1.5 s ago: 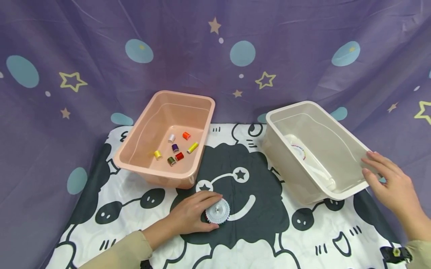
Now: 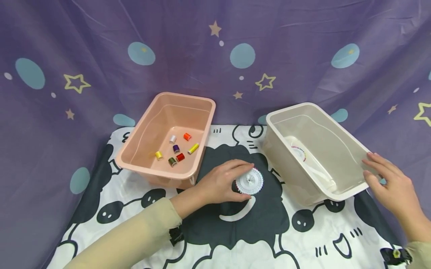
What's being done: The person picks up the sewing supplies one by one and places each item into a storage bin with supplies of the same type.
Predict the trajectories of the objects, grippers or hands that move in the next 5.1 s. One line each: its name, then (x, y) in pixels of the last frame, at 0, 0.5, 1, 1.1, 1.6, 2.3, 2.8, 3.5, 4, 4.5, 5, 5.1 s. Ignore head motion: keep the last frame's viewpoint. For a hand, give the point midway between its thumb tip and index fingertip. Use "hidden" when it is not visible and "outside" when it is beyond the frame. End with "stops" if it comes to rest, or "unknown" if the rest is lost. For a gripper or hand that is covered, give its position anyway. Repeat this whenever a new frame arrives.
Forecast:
round white pin wheel: (250, 181) (250, 178) (256, 171) (258, 168) (265, 160) (280, 148) (291, 140) (303, 135) (306, 134) (308, 136) (310, 139) (310, 141)
left hand: (247, 182) (248, 178) (253, 171) (255, 168) (263, 159) (277, 148) (288, 139) (300, 133) (303, 132) (306, 134) (307, 138) (308, 139)

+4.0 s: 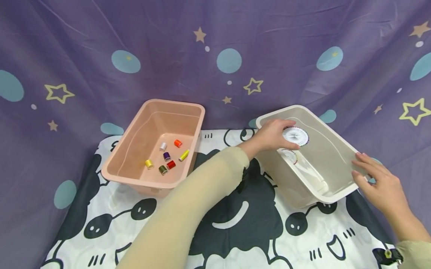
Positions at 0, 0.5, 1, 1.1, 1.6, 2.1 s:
round white pin wheel: (295, 137) (298, 139) (299, 142) (300, 143) (287, 155) (287, 155)

